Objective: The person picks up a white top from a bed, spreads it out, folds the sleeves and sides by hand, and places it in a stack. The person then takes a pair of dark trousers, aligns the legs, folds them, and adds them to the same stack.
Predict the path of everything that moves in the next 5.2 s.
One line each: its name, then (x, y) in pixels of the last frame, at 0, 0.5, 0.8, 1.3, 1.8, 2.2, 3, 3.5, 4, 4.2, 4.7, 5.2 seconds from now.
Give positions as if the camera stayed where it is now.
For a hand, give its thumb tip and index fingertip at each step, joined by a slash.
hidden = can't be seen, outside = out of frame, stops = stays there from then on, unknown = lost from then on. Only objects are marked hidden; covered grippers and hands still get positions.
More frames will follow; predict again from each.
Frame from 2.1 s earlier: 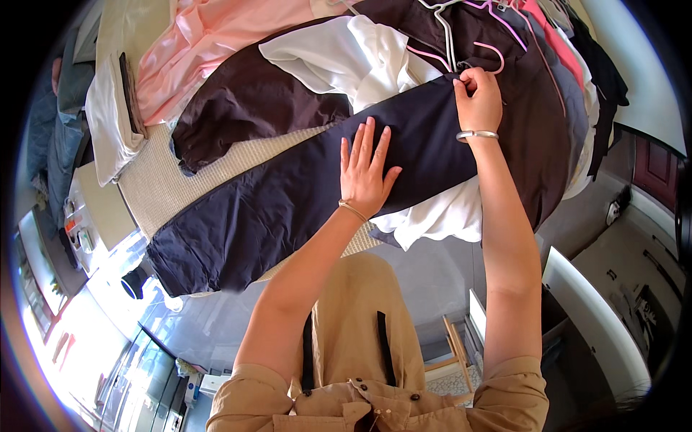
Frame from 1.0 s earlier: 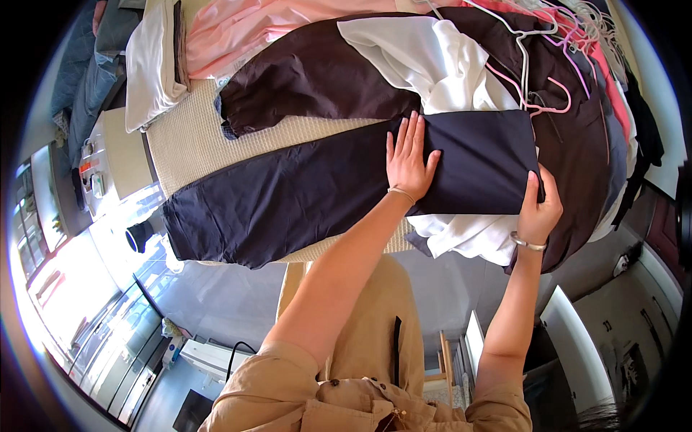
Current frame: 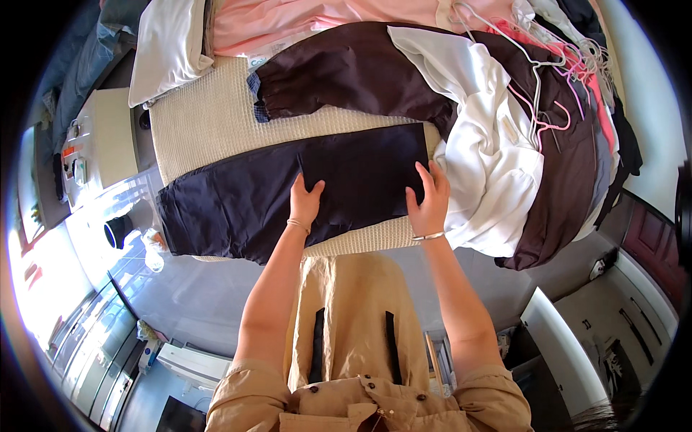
dark navy trousers: (303, 184) (292, 194) (288, 193) (276, 199) (282, 198) (274, 199) (261, 197) (261, 197) (261, 197) (261, 197) (240, 210) (172, 238)
left hand: (322, 179)/(316, 169) (304, 190)/(290, 163) (304, 192)/(285, 165) (309, 191)/(289, 165) (316, 188)/(294, 160) (298, 191)/(274, 167) (309, 194)/(293, 168) (301, 179)/(281, 153) (294, 195)/(281, 170) (298, 202)/(281, 176) (381, 222)/(361, 202) (261, 260)/(252, 256)
right hand: (412, 190)/(418, 165) (402, 194)/(408, 168) (403, 194)/(408, 168) (405, 191)/(419, 165) (418, 174)/(435, 160) (414, 172)/(433, 163) (363, 179)/(372, 151) (395, 151)/(402, 122) (401, 170)/(401, 143) (414, 168)/(431, 152) (373, 190)/(374, 173) (256, 168)/(268, 140)

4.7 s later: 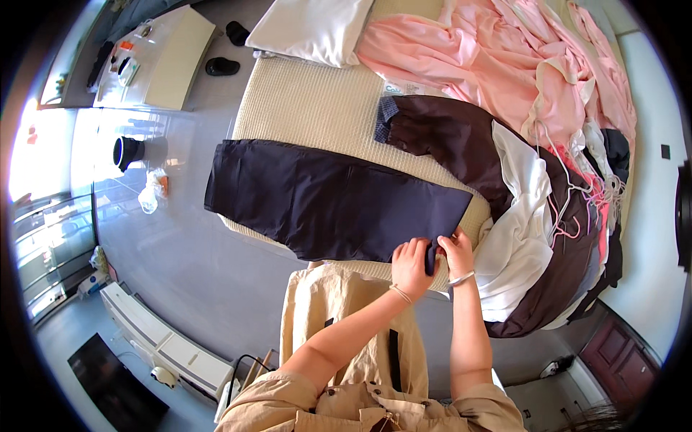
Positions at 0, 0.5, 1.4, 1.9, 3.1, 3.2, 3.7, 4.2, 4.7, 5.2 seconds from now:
dark navy trousers: (335, 203) (262, 193) (262, 178) (268, 187) (276, 191) stops
left hand: (435, 261)/(429, 240) (344, 254)/(336, 248) (222, 203)/(216, 203) (233, 166)/(228, 158) (234, 144)/(226, 129) (217, 144)/(207, 137) (117, 325)/(102, 326) (165, 417)/(156, 422) (267, 308)/(284, 304) (234, 210)/(239, 218)
right hand: (438, 235)/(441, 223) (385, 178)/(402, 163) (227, 159)/(236, 140) (329, 192)/(333, 180) (333, 172)/(347, 148) (338, 169)/(351, 147) (385, 242)/(401, 229) (382, 243)/(396, 228) (374, 249)/(386, 237) (308, 254)/(311, 252)

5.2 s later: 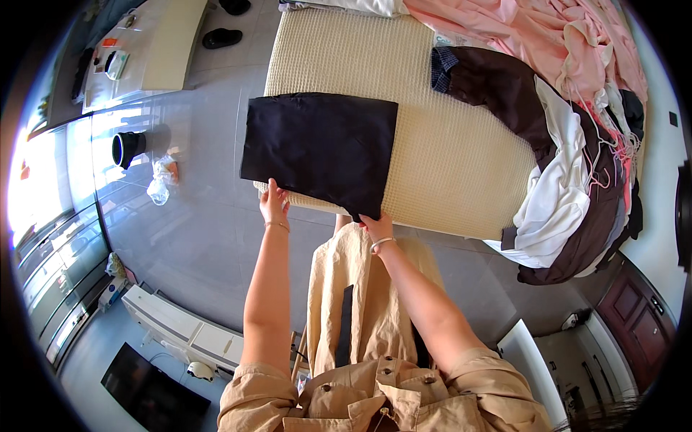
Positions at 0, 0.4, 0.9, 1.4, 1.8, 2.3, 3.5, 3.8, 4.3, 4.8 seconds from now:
dark navy trousers: (321, 149) (321, 152) (317, 145) (268, 187) (202, 188) (148, 151) outside outside outside outside
left hand: (272, 179)/(276, 187) (267, 180)/(269, 186) (254, 163)/(266, 159) (206, 176)/(224, 167) (160, 180)/(177, 171) (120, 132)/(132, 126) outside outside outside outside
right hand: (359, 214)/(361, 212) (382, 218)/(382, 220) (370, 161)/(375, 158) (325, 204)/(318, 198) (245, 194)/(246, 189) (178, 166)/(184, 159) outside (338, 19)/(339, 11) (365, 30)/(364, 41) (378, 21)/(386, 35)

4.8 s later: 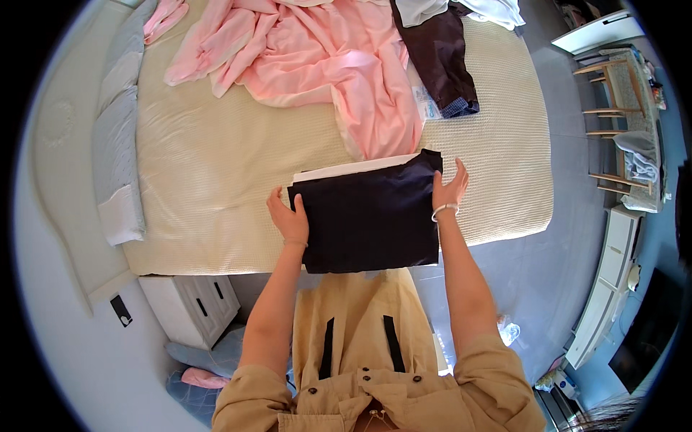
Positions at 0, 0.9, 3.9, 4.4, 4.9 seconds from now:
left hand: (297, 193)/(285, 186) (321, 237)/(312, 211) (566, 103)/(558, 103) (567, 81)/(560, 85) (523, 12)/(516, 16)
right hand: (440, 169)/(453, 159) (417, 237)/(427, 217) unknown

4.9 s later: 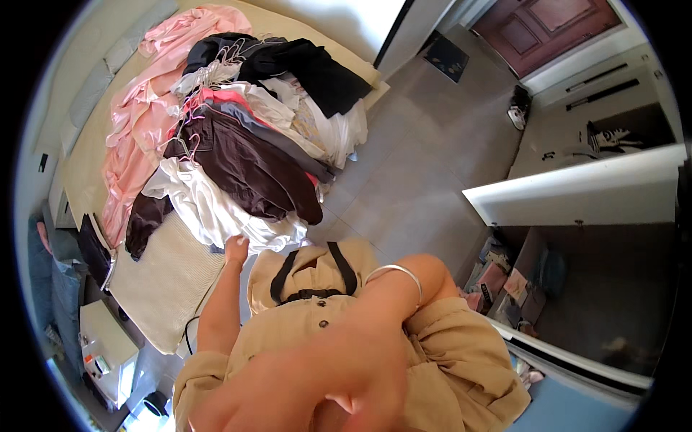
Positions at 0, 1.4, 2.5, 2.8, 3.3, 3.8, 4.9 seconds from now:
black trousers: (311, 73) (296, 80) (210, 302) (200, 334) (137, 313) (149, 300) (151, 299)
left hand: (247, 239)/(242, 237) (275, 140)/(281, 143) (246, 393)/(237, 390) (239, 404)/(221, 409) (161, 382)/(148, 391) (146, 347)/(135, 349) (132, 328)/(128, 328)
right hand: outside (296, 155)/(297, 154) (169, 167)/(161, 173) (120, 206)/(114, 216) (108, 199)/(106, 198) (201, 254)/(206, 246) (143, 273)/(138, 267)

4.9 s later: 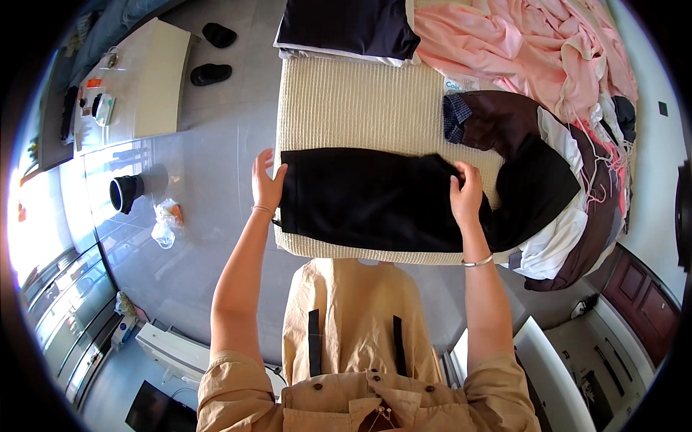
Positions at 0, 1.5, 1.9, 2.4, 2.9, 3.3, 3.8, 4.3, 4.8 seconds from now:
black trousers: (411, 205) (394, 198) (401, 201) (395, 207) (398, 209) (394, 193) (391, 178) (378, 180) (380, 172)
left hand: (285, 165)/(273, 155) (292, 219)/(292, 220) (292, 223)/(290, 224) (268, 238)/(271, 237) (274, 228)/(281, 227) (249, 151)/(271, 154) (342, 236)/(342, 213) (339, 257)/(341, 252) (268, 209)/(265, 209)
right hand: (452, 179)/(457, 165) (320, 192)/(323, 180) (322, 228)/(321, 203) (373, 257)/(375, 229) (449, 241)/(443, 249) (500, 192)/(489, 200) (434, 186)/(457, 162) (471, 132)/(480, 122) (409, 238)/(407, 222)

